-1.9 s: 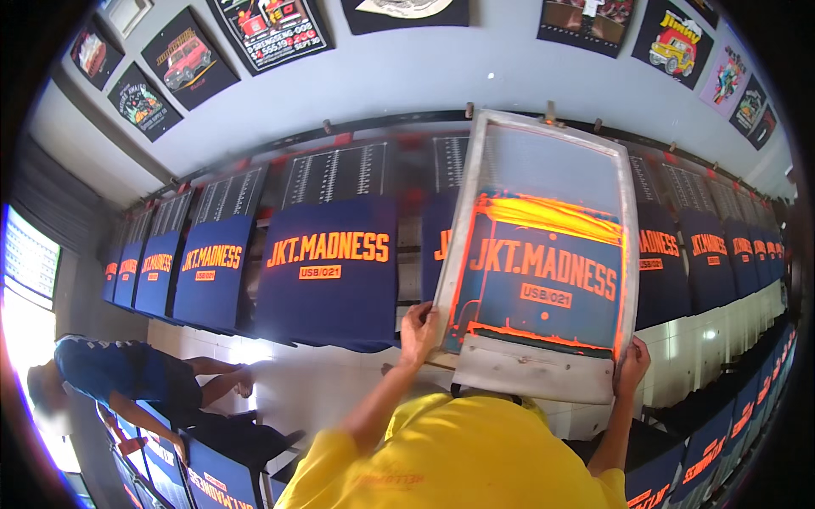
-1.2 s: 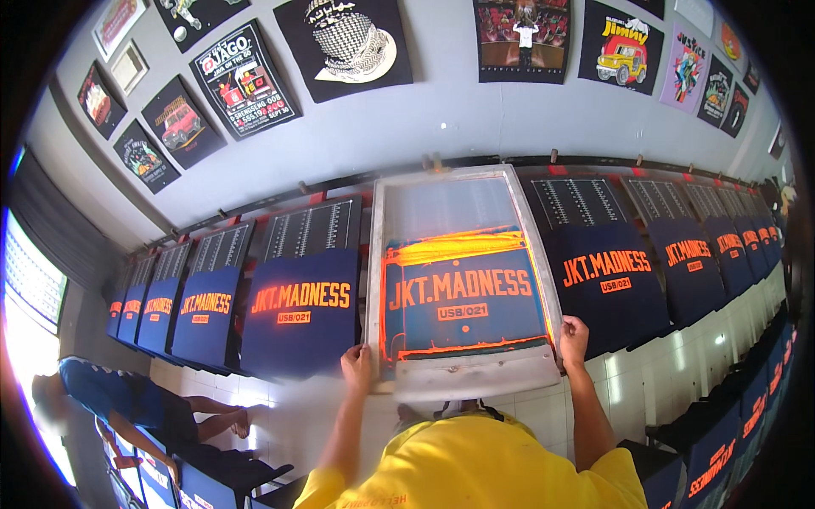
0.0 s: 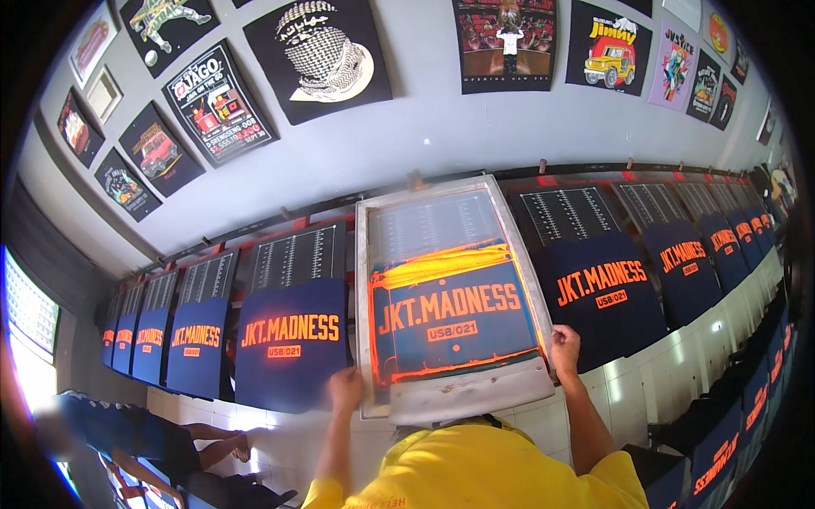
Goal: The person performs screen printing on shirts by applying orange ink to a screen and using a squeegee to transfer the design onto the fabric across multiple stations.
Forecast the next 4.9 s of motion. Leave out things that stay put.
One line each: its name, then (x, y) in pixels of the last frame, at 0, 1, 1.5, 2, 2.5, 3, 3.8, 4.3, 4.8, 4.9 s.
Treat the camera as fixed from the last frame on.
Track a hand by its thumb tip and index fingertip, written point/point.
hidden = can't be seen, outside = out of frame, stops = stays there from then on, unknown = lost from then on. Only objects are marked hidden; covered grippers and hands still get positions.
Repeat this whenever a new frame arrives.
long metal squeegee: (471, 393) (461, 391) (467, 384) (472, 368) (474, 374) (467, 342) (454, 276) (447, 271) stops
left hand: (357, 371)/(355, 368) (355, 370)/(355, 367) (431, 427)/(439, 428) (468, 412)/(474, 411) (471, 409)/(485, 412) (463, 407)/(477, 413) (464, 409)/(475, 424) (462, 408)/(465, 423) stops
right hand: (554, 333)/(553, 329) (517, 362)/(516, 348) (491, 390)/(476, 369) (496, 370)/(488, 350) (499, 383)/(491, 366) (492, 351)/(488, 336) (474, 281)/(473, 268) (465, 275)/(463, 260) (461, 274)/(456, 261) (459, 273)/(455, 260)

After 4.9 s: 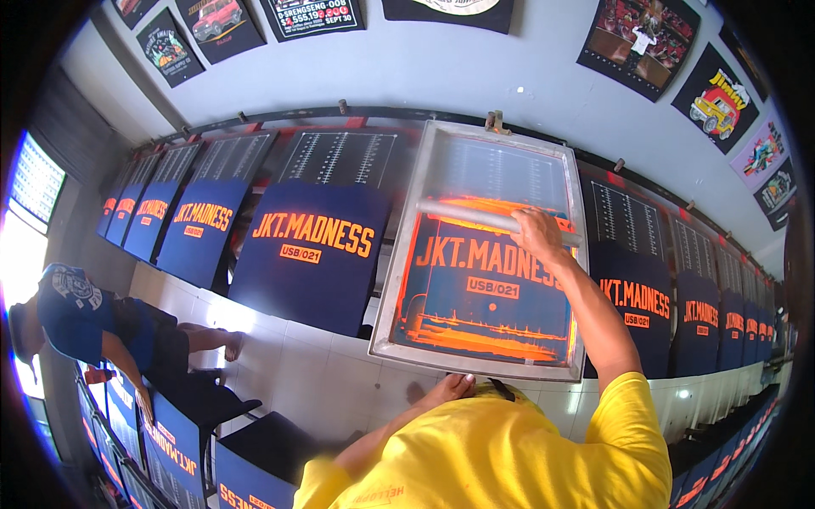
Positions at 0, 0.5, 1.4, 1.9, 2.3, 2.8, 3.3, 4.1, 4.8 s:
long metal squeegee: (500, 223) (496, 229) (515, 249) (513, 226) (508, 294) (493, 342) (493, 348) (488, 363) (488, 358)
left hand: (473, 371)/(472, 387) (476, 380)/(475, 383) (469, 374)/(471, 384) (467, 377)/(468, 388) (466, 378)/(467, 391) (468, 373)/(471, 385) (465, 369)/(466, 380) (461, 382)/(458, 385) (368, 318)/(367, 307)
right hand: (516, 233)/(516, 218) (513, 242)/(513, 227) (533, 261)/(536, 248) (532, 234)/(533, 224) (527, 299)/(530, 290) (512, 354)/(518, 342) (514, 360)/(519, 350) (501, 376)/(508, 362) (575, 337)/(578, 329)

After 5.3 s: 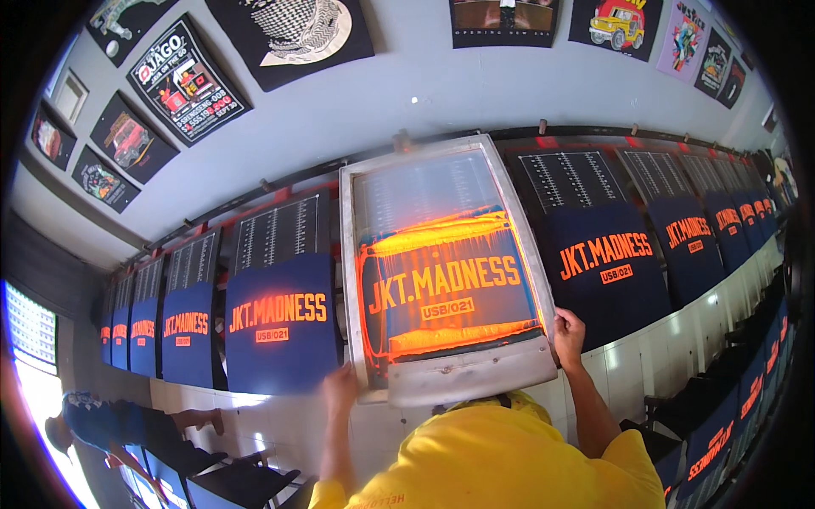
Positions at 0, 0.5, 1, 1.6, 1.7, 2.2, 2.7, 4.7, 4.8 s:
long metal squeegee: (471, 373) (469, 375) (467, 350) (469, 366) (468, 353) (470, 365) (454, 283) (428, 248) (425, 241)
left hand: (351, 367)/(346, 364) (370, 387)/(361, 372) (391, 366)/(397, 351) (393, 387)/(401, 371) (392, 374)/(400, 359) (394, 384)/(403, 367) (382, 311)/(392, 296) (357, 262)/(364, 254) (356, 259)/(363, 251)
right hand: (556, 316)/(555, 309) (540, 351)/(546, 326) (539, 343)/(537, 328) (543, 360)/(539, 350) (542, 344)/(537, 334) (545, 353)/(541, 344) (527, 272)/(521, 260) (497, 231)/(494, 226) (496, 226)/(494, 221)

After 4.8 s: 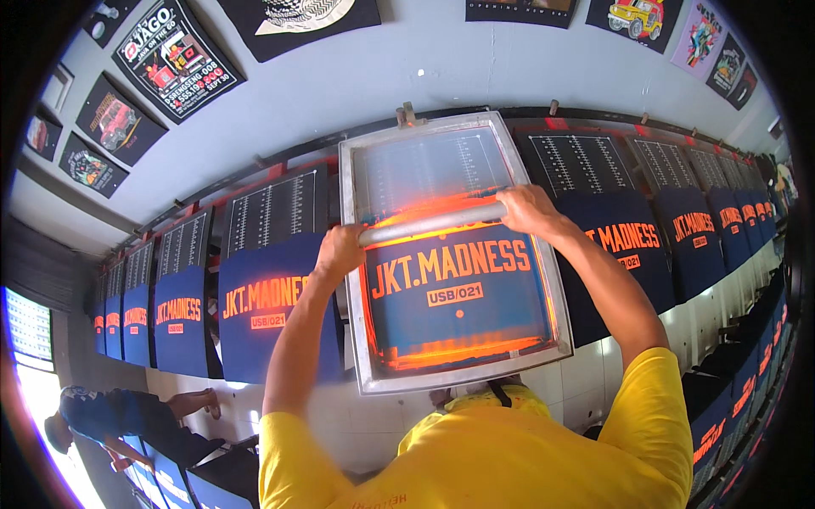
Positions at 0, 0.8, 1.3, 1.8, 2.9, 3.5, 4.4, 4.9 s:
metal-framed printing screen: (446, 242) (446, 242) (446, 242) (442, 238) (441, 235) (501, 223) (597, 220) (593, 220)
long metal squeegee: (433, 224) (464, 358) (466, 367) (460, 362) (455, 361) (521, 361) (617, 326) (614, 325)
left hand: (358, 241)/(366, 233) (382, 375)/(392, 362) (397, 399)/(400, 369) (355, 355)/(352, 356) (339, 344)/(340, 351) (393, 357)/(399, 365) (536, 324)/(530, 336) (533, 324)/(526, 333)
right hand: (508, 210)/(505, 205) (536, 348)/(535, 340) (520, 381)/(530, 349) (562, 313)/(562, 308) (554, 297)/(553, 293) (606, 287)/(604, 281) (667, 276)/(665, 270) (663, 275)/(661, 269)

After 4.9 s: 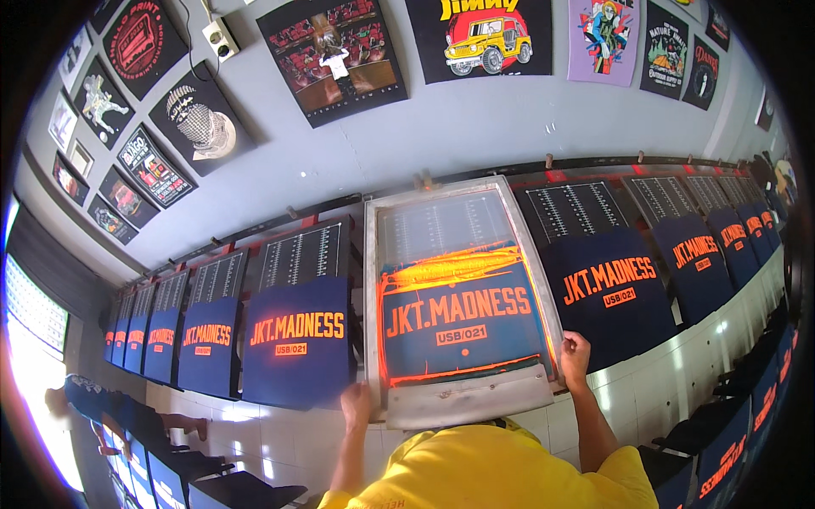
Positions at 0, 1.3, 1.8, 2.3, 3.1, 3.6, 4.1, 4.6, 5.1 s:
long metal squeegee: (470, 398) (468, 395) (463, 396) (467, 373) (452, 276) (451, 274) (461, 348) (461, 276) (467, 304)
left hand: (365, 384)/(364, 392) (366, 377)/(365, 382) (451, 439)/(454, 445) (466, 410)/(478, 419) (469, 413)/(470, 431) (472, 413)/(474, 428) (470, 411)/(475, 425) (469, 413)/(472, 427) (469, 416)/(475, 420)
right hand: (565, 341)/(563, 334) (560, 335)/(561, 322) (503, 412)/(489, 391) (488, 381)/(486, 365) (469, 282)/(468, 267) (466, 282)/(463, 267) (481, 349)/(477, 335) (478, 282)/(477, 269) (482, 299)/(484, 292)

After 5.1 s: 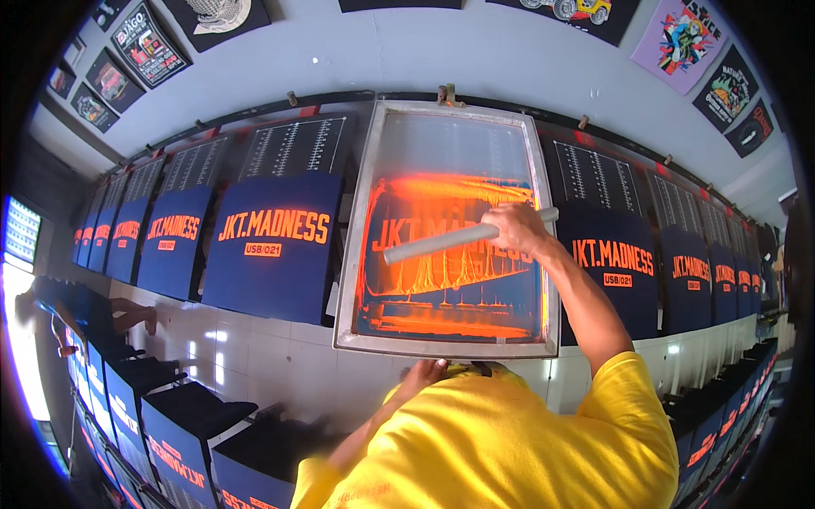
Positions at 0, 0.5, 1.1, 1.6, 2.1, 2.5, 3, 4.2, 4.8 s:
long metal squeegee: (470, 235) (455, 324) (462, 328) (459, 340) (460, 337) (456, 339) (454, 340) (463, 324) (465, 263)
left hand: (445, 359)/(449, 364) (444, 358)/(444, 365) (443, 353)/(442, 363) (442, 362)/(442, 368) (387, 356)/(390, 359) (339, 307)/(337, 305) (333, 305)/(331, 309) (380, 328)/(389, 313) (383, 267)/(396, 254)
right hand: (488, 235)/(492, 228) (476, 336)/(481, 324) (483, 338)/(487, 324) (469, 364)/(476, 339) (549, 313)/(557, 302) (550, 308)/(551, 301) (549, 308)/(550, 301) (530, 342)/(533, 330) (536, 274)/(534, 265)

